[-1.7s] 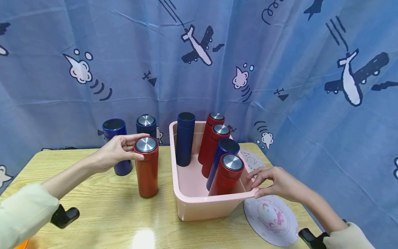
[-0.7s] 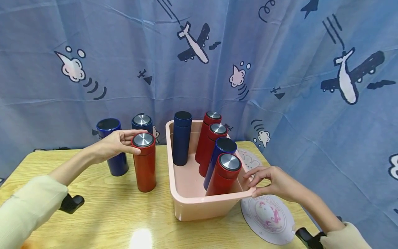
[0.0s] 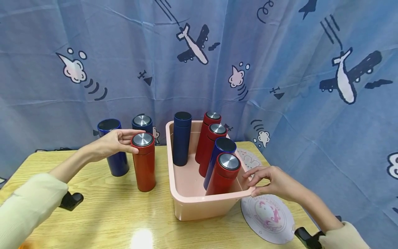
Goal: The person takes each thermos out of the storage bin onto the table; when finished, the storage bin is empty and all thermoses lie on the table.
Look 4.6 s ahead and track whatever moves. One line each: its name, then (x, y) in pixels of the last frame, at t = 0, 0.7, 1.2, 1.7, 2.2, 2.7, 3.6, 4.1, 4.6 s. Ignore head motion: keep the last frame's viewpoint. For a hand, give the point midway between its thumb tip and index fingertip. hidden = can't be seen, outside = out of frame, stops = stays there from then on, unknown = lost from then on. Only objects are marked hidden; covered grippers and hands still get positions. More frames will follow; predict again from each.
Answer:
left hand: (149, 141) (134, 141) (150, 154) (192, 163) (220, 160) (228, 161) (236, 173) (234, 173) (230, 168)

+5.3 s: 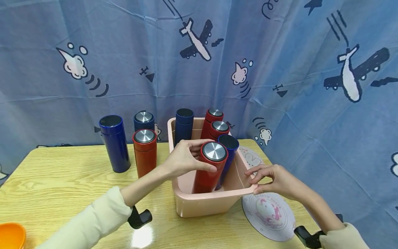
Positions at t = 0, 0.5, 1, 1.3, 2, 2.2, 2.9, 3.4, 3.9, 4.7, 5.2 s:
glossy red thermos: (209, 169) (200, 159) (190, 145) (181, 144) (157, 154) (151, 157) (132, 171) (121, 181) (112, 183) (112, 172) (112, 165)
left hand: (222, 154) (212, 134) (199, 111) (188, 102) (165, 113) (157, 117) (140, 141) (128, 155) (119, 157) (119, 147) (119, 139)

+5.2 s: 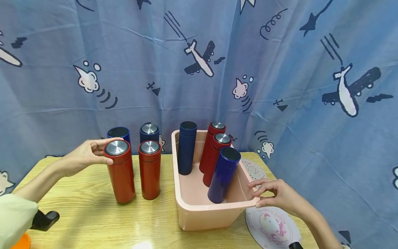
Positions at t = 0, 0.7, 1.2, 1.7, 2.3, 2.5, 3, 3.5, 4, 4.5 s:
glossy red thermos: (121, 174) (123, 170) (124, 169) (126, 172) stops
left hand: (126, 149) (129, 151) (128, 150) (126, 152) (110, 148) (106, 144) (127, 152) (173, 162) (210, 163) (222, 156)

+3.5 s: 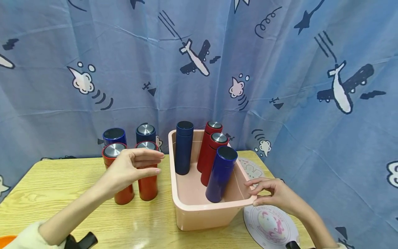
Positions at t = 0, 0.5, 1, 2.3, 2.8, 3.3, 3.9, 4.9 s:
glossy blue thermos: (220, 175) (220, 175) (220, 175) (217, 178) (214, 169) (206, 158) (193, 151) (147, 171)
left hand: (169, 162) (206, 163) (219, 156) (230, 160) (225, 146) (215, 132) (200, 116) (151, 134)

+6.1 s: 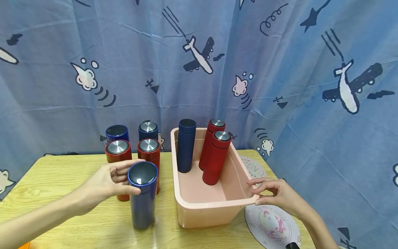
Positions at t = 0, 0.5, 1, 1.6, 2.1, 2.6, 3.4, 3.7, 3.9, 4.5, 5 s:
glossy blue thermos: (143, 197) (149, 199) (152, 190) (152, 190) stops
left hand: (150, 173) (156, 173) (157, 169) (155, 169) (142, 172) (142, 171) (248, 125) (241, 118) (236, 122) (233, 133) (232, 138)

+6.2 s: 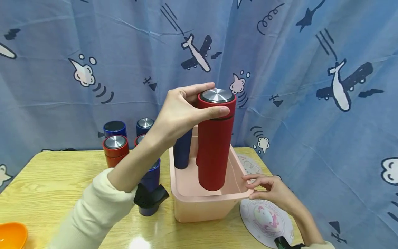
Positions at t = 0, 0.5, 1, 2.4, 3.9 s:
matte red thermos: (215, 141) (187, 154) (157, 181) (100, 208) (117, 190)
left hand: (226, 97) (198, 108) (165, 138) (107, 182) (123, 165)

